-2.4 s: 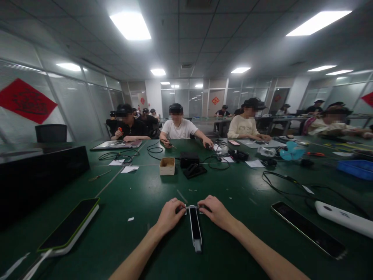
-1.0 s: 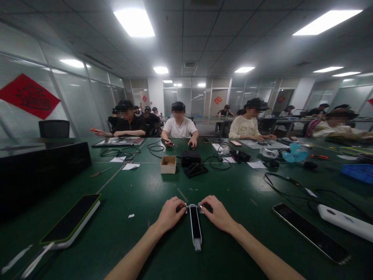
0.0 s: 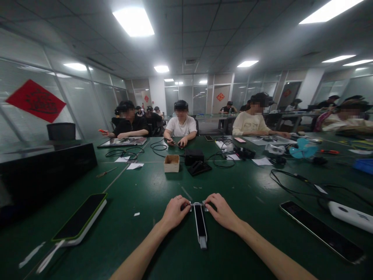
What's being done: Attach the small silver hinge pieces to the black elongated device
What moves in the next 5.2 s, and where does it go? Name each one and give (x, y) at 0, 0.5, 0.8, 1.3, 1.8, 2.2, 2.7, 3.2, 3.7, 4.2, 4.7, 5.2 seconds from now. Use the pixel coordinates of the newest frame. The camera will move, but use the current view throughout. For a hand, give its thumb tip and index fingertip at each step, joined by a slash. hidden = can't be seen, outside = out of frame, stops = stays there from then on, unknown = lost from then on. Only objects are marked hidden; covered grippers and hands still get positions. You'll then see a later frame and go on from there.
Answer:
left hand: (189, 206)/(190, 206) (189, 206)/(190, 207) (190, 206)/(191, 207) (190, 206)/(191, 207) (189, 206)/(191, 207) (189, 206)/(191, 206) (190, 206)/(191, 207) (190, 206)/(191, 206) (190, 206)/(190, 206) (188, 204)/(190, 204) (188, 203)/(189, 200) (199, 213)/(199, 212)
right hand: (207, 204)/(204, 205) (207, 206)/(205, 206) (207, 205)/(206, 206) (207, 205)/(205, 206) (206, 204)/(205, 204) (209, 203)/(205, 202) (210, 204)/(205, 205) (211, 204)/(206, 205) (214, 202)/(207, 201) (227, 210)/(227, 210) (218, 208)/(218, 208) (199, 214)/(202, 215)

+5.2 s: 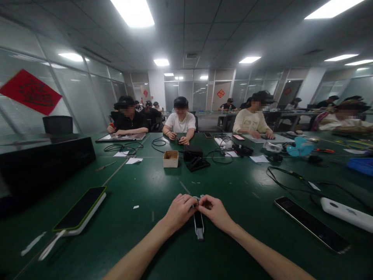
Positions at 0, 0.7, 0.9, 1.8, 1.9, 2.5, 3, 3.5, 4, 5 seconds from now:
left hand: (197, 207)/(197, 206) (187, 198)/(189, 197) (186, 198)/(188, 197) (188, 200)/(190, 198) (187, 200)/(189, 199) (188, 200)/(188, 200) (188, 200)/(188, 201) (188, 200)/(189, 200) (188, 200)/(188, 200) (183, 199)/(188, 199)
right hand: (197, 207)/(200, 208) (204, 201)/(201, 201) (206, 198)/(204, 196) (204, 201)/(202, 198) stops

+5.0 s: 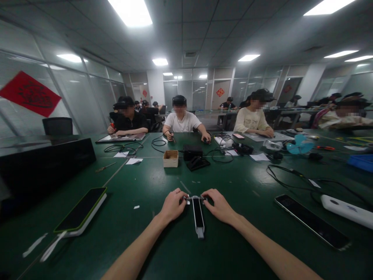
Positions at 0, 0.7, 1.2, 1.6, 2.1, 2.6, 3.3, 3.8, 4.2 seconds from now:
black elongated device with silver frame and hinges: (198, 215) (199, 215) (198, 215) (198, 215) (198, 216) (198, 215) (196, 210) (254, 178) (257, 177)
left hand: (184, 199)/(188, 199) (185, 199)/(188, 200) (185, 199)/(189, 198) (185, 199)/(188, 199) (186, 199)/(189, 199) (186, 200)/(189, 201) (179, 193)/(182, 193) (180, 195)/(183, 196) (181, 196)/(184, 196)
right hand: (205, 201)/(202, 198) (205, 201)/(202, 199) (205, 201)/(202, 199) (205, 201)/(202, 199) (205, 201)/(202, 199) (205, 200)/(202, 198) (193, 212)/(194, 200) (250, 177)/(252, 175) (251, 174)/(254, 170)

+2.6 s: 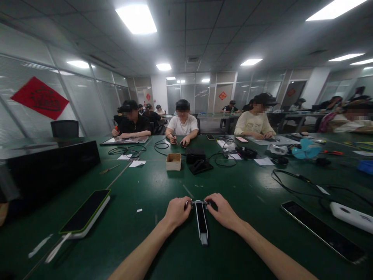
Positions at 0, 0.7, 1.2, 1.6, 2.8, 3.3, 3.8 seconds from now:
black elongated device with silver frame and hinges: (202, 220) (200, 214) (259, 183) (262, 182) (259, 181) stops
left hand: (189, 204)/(192, 205) (182, 197)/(185, 197) (183, 199)/(186, 200) stops
right hand: (208, 205)/(205, 203) (197, 217)/(197, 204) (254, 182)/(257, 180) (255, 179)/(258, 174) (253, 175)/(252, 174) unknown

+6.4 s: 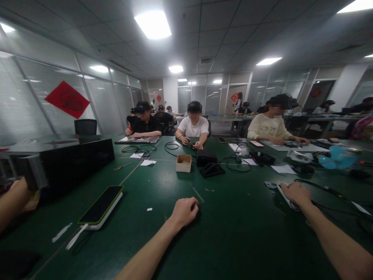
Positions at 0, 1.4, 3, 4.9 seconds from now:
right hand: (282, 181)/(289, 186) (290, 186)/(287, 190) (277, 187)/(283, 191) (287, 183)/(286, 193)

